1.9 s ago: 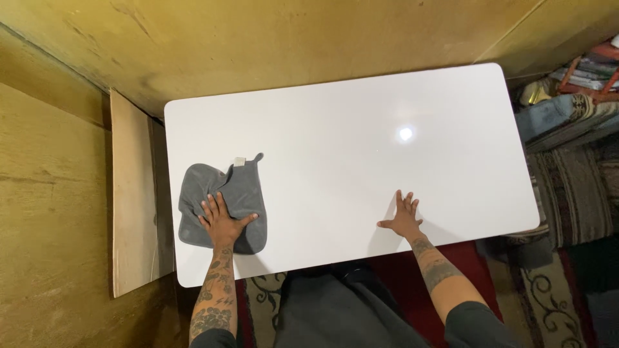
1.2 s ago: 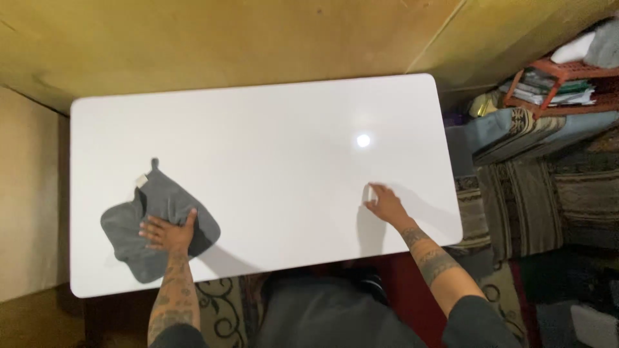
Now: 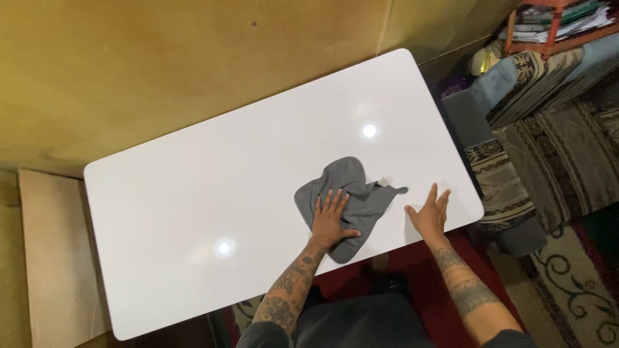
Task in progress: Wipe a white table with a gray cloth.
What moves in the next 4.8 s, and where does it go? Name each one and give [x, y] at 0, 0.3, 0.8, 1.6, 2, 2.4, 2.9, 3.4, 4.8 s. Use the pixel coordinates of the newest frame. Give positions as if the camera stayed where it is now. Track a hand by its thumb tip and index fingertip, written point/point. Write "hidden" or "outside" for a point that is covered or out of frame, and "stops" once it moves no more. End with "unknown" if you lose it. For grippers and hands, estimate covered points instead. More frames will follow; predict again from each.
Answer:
gray cloth: [343, 204] [252, 228] [157, 272] [210, 256] [278, 216] [333, 203] [265, 231] [163, 275] [254, 236]
left hand: [360, 236]/[347, 194] [275, 251]/[253, 216] [190, 274]/[149, 266] [238, 232]/[197, 250] [315, 200]/[271, 203] [365, 224]/[342, 188] [283, 257]/[264, 218] [195, 287]/[157, 267] [287, 217]/[241, 227]
right hand: [400, 213]/[433, 185] [336, 229]/[364, 207] [337, 233]/[361, 204] [396, 211]/[409, 187] [406, 218]/[420, 184] [399, 211]/[412, 184] [328, 213]/[332, 188] [277, 232]/[290, 192] [438, 217]/[456, 185]

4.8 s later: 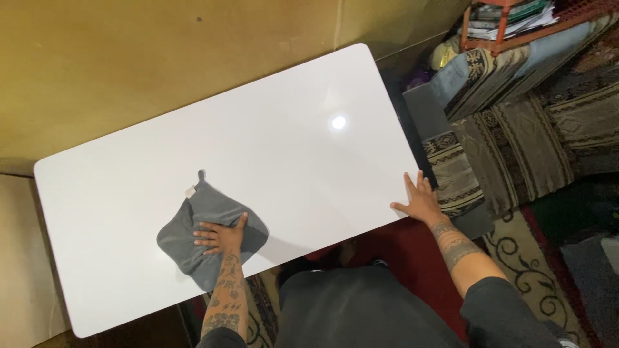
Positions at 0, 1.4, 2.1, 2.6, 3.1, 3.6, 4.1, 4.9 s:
gray cloth: [211, 234] [305, 208] [180, 247] [134, 275] [192, 247] [299, 185] [335, 168] [353, 171]
left hand: [245, 213]/[198, 225] [309, 250]/[311, 200] [205, 275]/[178, 235] [177, 271]/[124, 268] [231, 223]/[180, 241] [345, 188]/[301, 168] [354, 211]/[351, 159] [175, 241]/[141, 232]
right hand: [392, 204]/[408, 173] [365, 195]/[399, 185] [328, 213]/[353, 197] [329, 208]/[355, 191] [358, 202]/[366, 175] [380, 198]/[382, 169] [389, 192]/[400, 171] [326, 180]/[349, 160]

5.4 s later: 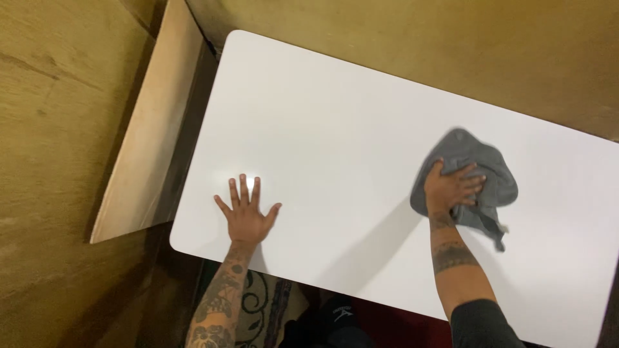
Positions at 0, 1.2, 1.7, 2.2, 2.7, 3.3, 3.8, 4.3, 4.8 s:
gray cloth: [464, 180] [362, 133] [439, 221] [423, 248] [444, 264] [518, 239] [567, 195] [528, 225] [482, 268]
left hand: [279, 205]/[255, 177] [275, 206]/[253, 179] [275, 204]/[251, 175] [378, 264]/[375, 228] [461, 300]/[468, 258] [531, 276]/[545, 232] [582, 229]/[591, 179] [542, 262]/[554, 216] [492, 303]/[499, 257]
right hand: [440, 159]/[477, 165] [346, 156]/[352, 127] [412, 210]/[442, 210] [407, 264]/[417, 242] [554, 285]/[569, 277] [574, 296]/[589, 289] [545, 295]/[572, 286] [533, 288]/[561, 279] [532, 277]/[558, 267]

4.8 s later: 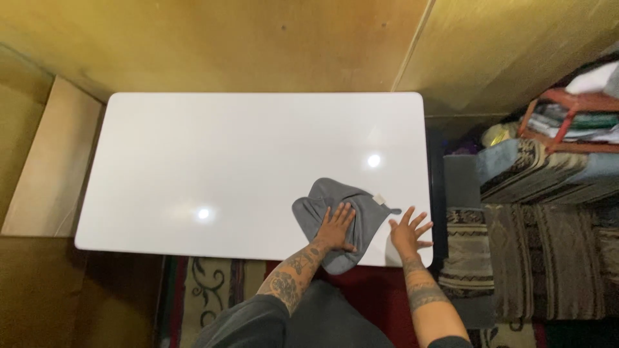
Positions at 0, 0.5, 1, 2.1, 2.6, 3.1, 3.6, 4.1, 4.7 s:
gray cloth: [339, 221] [302, 227] [282, 222] [208, 213] [265, 208] [287, 187] [277, 163] [168, 158] [123, 209]
left hand: [355, 251]/[352, 209] [321, 252]/[313, 221] [302, 253]/[292, 220] [239, 217]/[209, 198] [283, 236]/[284, 194] [296, 217]/[311, 177] [292, 185]/[291, 149] [186, 163]/[169, 145] [138, 207]/[120, 200]
right hand: [388, 221]/[411, 207] [393, 220]/[415, 203] [338, 221]/[344, 211] [275, 234]/[301, 200] [311, 224]/[314, 201] [310, 221]/[317, 202] [320, 225]/[324, 203] [236, 188]/[255, 167] [197, 174]/[222, 148]

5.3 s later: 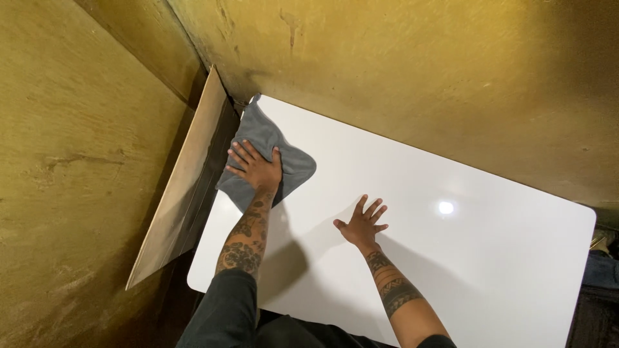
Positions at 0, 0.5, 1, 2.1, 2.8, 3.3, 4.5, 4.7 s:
gray cloth: [263, 158] [291, 195] [239, 266] [393, 292] [350, 299] [251, 284] [344, 289] [384, 289]
left hand: [277, 149]/[244, 140] [317, 212]/[300, 185] [268, 261]/[231, 242] [412, 326]/[406, 276] [350, 338]/[367, 290] [279, 312]/[257, 269] [373, 281]/[331, 277] [418, 307]/[388, 272]
right hand: [333, 222]/[367, 195] [329, 222]/[362, 194] [364, 259]/[371, 233] [435, 328]/[451, 308] [395, 327]/[430, 305] [396, 329]/[435, 306] [461, 323]/[491, 308] [462, 324]/[492, 309]

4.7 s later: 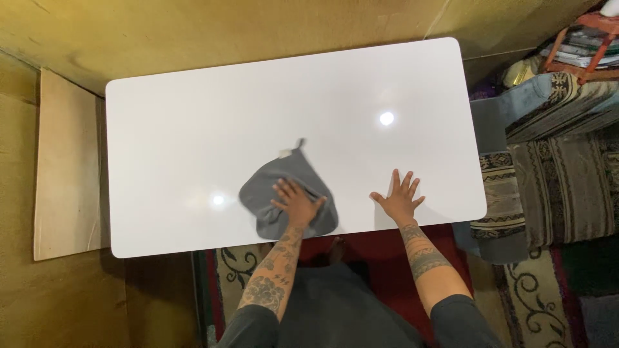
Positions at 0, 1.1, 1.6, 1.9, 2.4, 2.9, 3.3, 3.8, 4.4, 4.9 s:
gray cloth: [288, 195] [167, 219] [145, 187] [162, 158] [184, 155] [201, 194] [161, 215] [212, 217] [298, 205] [279, 208]
left hand: [326, 198]/[289, 180] [193, 235]/[169, 202] [175, 190]/[135, 172] [193, 146]/[148, 149] [215, 174]/[187, 137] [220, 222]/[207, 175] [197, 219]/[157, 199] [244, 203]/[197, 210] [334, 221]/[298, 188] [293, 242]/[289, 197]
right hand: [370, 194]/[398, 170] [265, 180]/[278, 157] [244, 182]/[264, 148] [249, 185]/[267, 153] [251, 183]/[268, 152] [248, 185]/[266, 150] [261, 188]/[270, 160] [338, 225]/[349, 185] [345, 225]/[352, 182] [344, 226]/[350, 183]

